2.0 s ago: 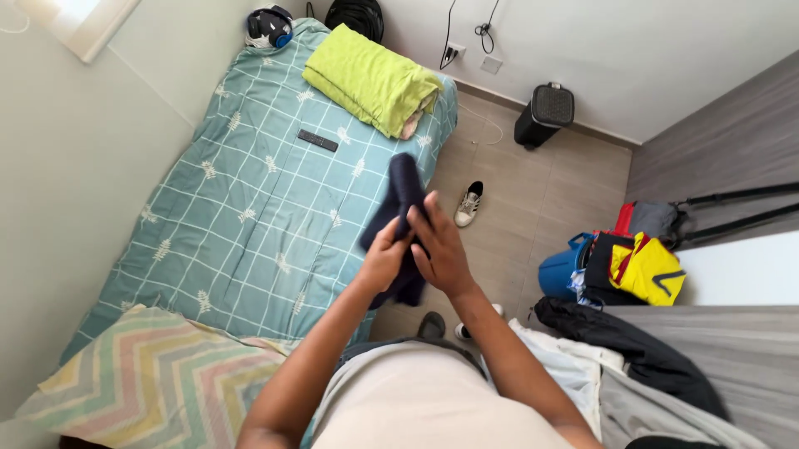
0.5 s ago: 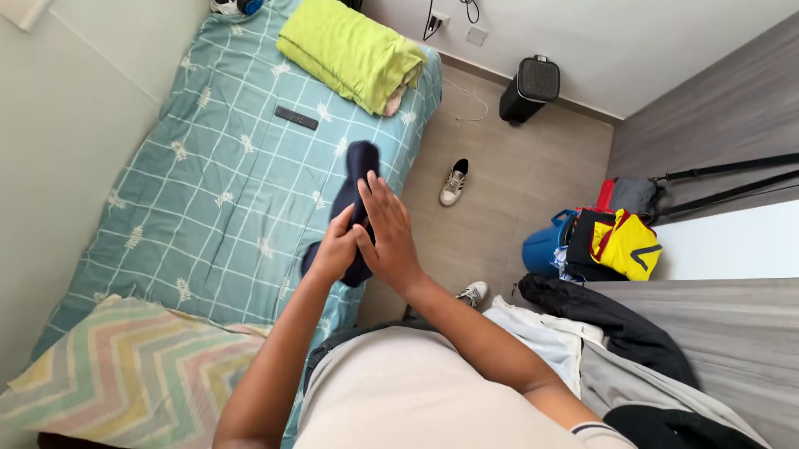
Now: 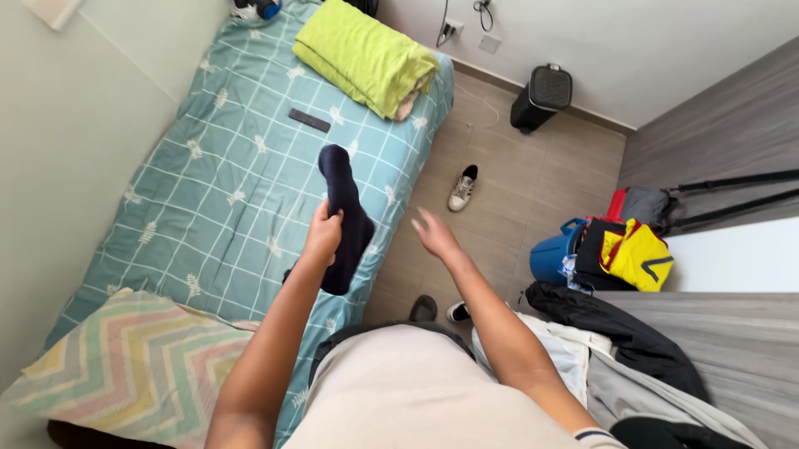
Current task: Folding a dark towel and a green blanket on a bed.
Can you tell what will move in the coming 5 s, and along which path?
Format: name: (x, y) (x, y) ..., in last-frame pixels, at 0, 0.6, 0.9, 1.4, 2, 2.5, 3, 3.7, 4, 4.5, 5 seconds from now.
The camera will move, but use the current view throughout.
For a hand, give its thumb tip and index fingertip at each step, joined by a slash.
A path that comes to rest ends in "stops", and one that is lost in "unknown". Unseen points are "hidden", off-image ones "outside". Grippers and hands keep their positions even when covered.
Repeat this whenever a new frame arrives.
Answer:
dark navy towel: (346, 224) (376, 227) (348, 196) (382, 226) (403, 205) (358, 203) (368, 203) (378, 218) (317, 218) (370, 206) (330, 209)
left hand: (342, 211)/(344, 201) (366, 207)/(368, 198) (357, 210)/(353, 201) (369, 204)/(376, 189) (388, 204)/(388, 194) (366, 215)/(364, 204) (346, 190)/(351, 173) (348, 201)/(353, 189) (313, 205)/(319, 198) (332, 206)/(335, 194) (336, 211)/(336, 204)
right hand: (414, 223)/(420, 208) (430, 250)/(436, 252) (419, 202)/(421, 189) (437, 221)/(439, 211) (398, 229)/(410, 197) (401, 213)/(408, 189) (412, 236)/(420, 216) (397, 232)/(405, 201) (433, 270)/(442, 256) (408, 220)/(413, 192) (412, 203)/(416, 181)

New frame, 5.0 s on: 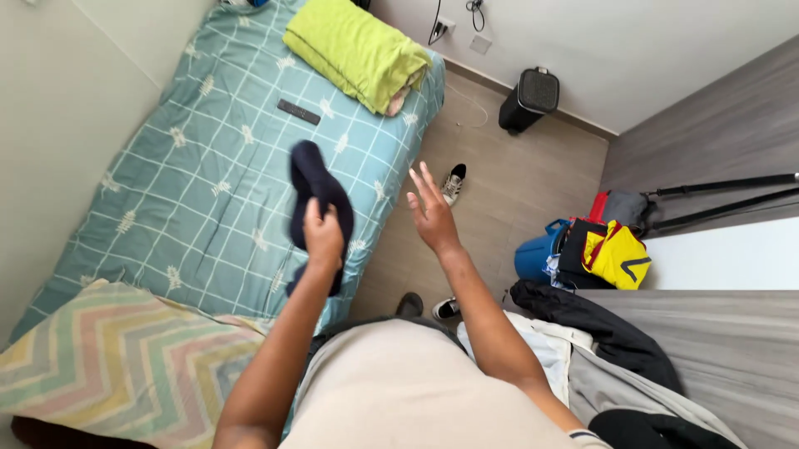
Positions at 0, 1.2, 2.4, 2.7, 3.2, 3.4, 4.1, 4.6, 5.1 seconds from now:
dark navy towel: (325, 200) (372, 217) (345, 249) (337, 237) (376, 231) (372, 240) (402, 226) (383, 235) (391, 229)
left hand: (331, 202)/(331, 195) (349, 210)/(354, 199) (332, 259)/(342, 243) (315, 255)/(311, 239) (296, 248)/(311, 242) (277, 244)/(313, 238) (291, 242)/(343, 250) (259, 259)/(301, 234) (314, 255)/(316, 249)
right hand: (408, 194)/(412, 172) (417, 216)/(423, 196) (368, 225)/(364, 227) (370, 219)/(370, 229) (428, 206)/(416, 212) (447, 204)/(431, 203) (485, 189)/(447, 177) (478, 189)/(453, 181) (461, 177)/(436, 171)

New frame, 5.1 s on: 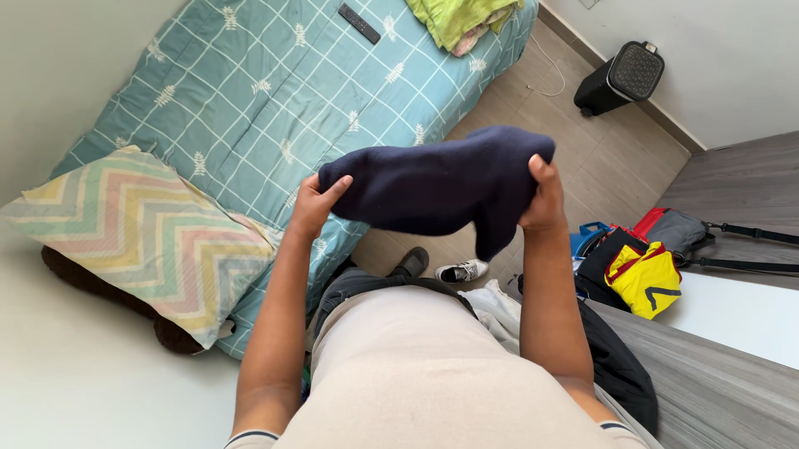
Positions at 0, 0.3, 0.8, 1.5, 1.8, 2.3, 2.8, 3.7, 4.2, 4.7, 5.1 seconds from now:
dark navy towel: (437, 185) (427, 189) (421, 197) (384, 184) (392, 164) (392, 162) (393, 149) (394, 107) (386, 136) (353, 139) (334, 187)
left hand: (348, 181)/(351, 176) (354, 164)/(358, 154) (324, 152)/(356, 165) (312, 169)/(321, 159) (321, 161)/(323, 143) (282, 114)/(300, 119) (289, 107)/(298, 94) (328, 114)/(327, 72) (311, 111)/(297, 98) (336, 147)/(332, 130) (306, 153)/(316, 147)
right hand: (537, 159)/(510, 143) (512, 153)/(513, 137) (500, 168)/(511, 144) (484, 173)/(471, 170) (483, 170)/(476, 159) (490, 159)/(537, 130) (484, 145)/(492, 112) (483, 98)/(487, 74) (481, 109)/(490, 105) (435, 107)/(441, 62) (369, 158)/(362, 141)

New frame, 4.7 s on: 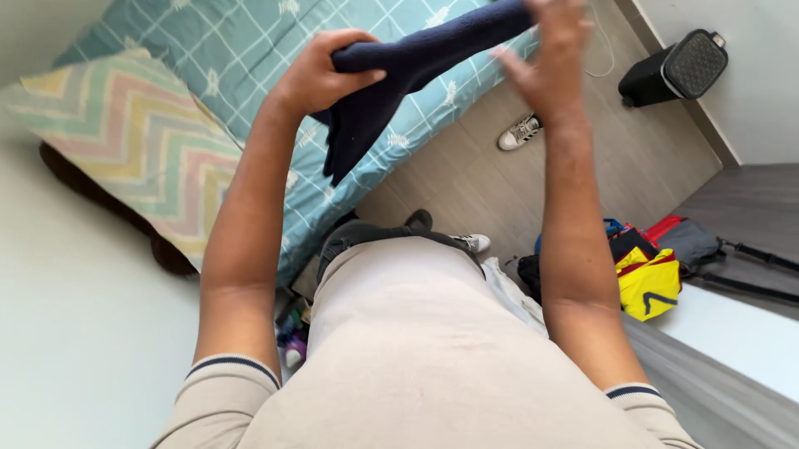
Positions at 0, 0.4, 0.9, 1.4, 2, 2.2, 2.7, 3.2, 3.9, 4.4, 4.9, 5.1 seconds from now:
dark navy towel: (402, 72) (367, 124) (375, 99) (379, 91) (366, 84) (362, 80) (364, 70) (356, 59) (374, 67) (375, 69) (356, 68) (355, 61)
left hand: (381, 77)/(381, 57) (346, 77)/(356, 73) (331, 57)/(353, 48) (338, 56)/(361, 45) (294, 37)/(328, 22) (282, 36)/(324, 17) (295, 42)/(314, 21) (281, 36)/(300, 9) (299, 39)/(316, 13) (306, 41)/(325, 19) (273, 37)/(289, 15) (276, 30)/(297, 8)
right hand: (496, 58)/(520, 3) (412, 100)/(408, 79) (410, 75)/(407, 67) (414, 62)/(414, 57) (530, 92)/(555, 37) (456, 95)/(455, 54) (452, 63)/(453, 45) (396, 95)/(399, 79) (440, 94)/(442, 89) (447, 87)/(451, 85) (494, 83)/(497, 84) (418, 83)/(416, 67)

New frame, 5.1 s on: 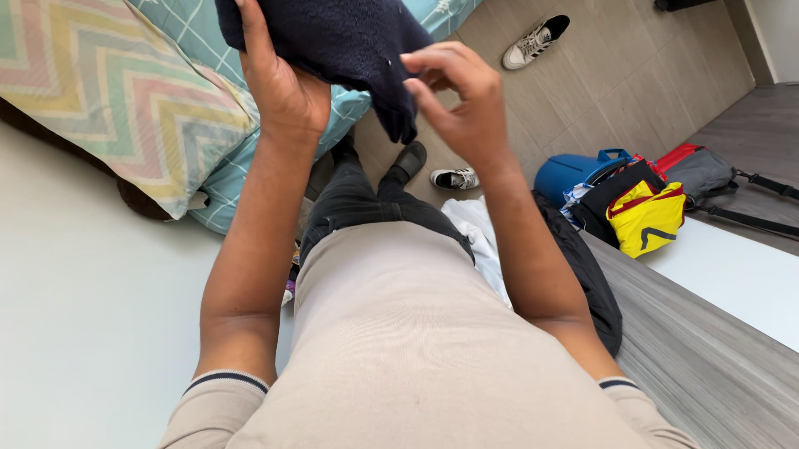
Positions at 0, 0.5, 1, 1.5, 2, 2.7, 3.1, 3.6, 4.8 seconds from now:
dark navy towel: (340, 40) (347, 23) (339, 19) (333, 31) (338, 44) (346, 50) (344, 47) (329, 52) (370, 97)
left hand: (242, 7)/outside outside outside outside outside outside outside outside (266, 132)/(248, 115)
right hand: (414, 74)/(411, 56) (401, 54)/(401, 45) (440, 33)/(440, 31) (520, 45)/(514, 45) (513, 91)/(532, 58) (499, 57)/(507, 12) (499, 81)/(513, 49) (467, 66)/(486, 37) (457, 80)/(463, 70)

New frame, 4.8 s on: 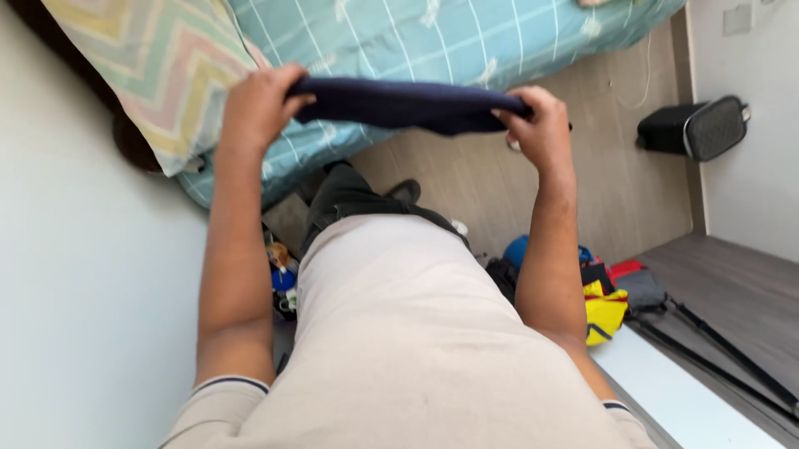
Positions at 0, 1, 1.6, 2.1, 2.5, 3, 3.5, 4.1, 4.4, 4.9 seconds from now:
dark navy towel: (409, 105) (313, 70) (67, 1) (116, 20) stops
left hand: (314, 95)/(304, 75) (217, 130)/(214, 122) outside (156, 138)/(128, 133) (189, 118)/(188, 120) (224, 106)/(231, 112) (227, 100)/(239, 93) (278, 99)/(278, 101) (292, 90)/(296, 92) (364, 76)/(362, 80)
right hand: (498, 107)/(505, 99) (327, 8)/outside outside (172, 72)/(163, 70) (248, 69)/(238, 67) (338, 107)/(334, 97) (417, 124)/(414, 116) (455, 141)/(451, 136) (467, 144)/(464, 139) (467, 137)/(465, 129)

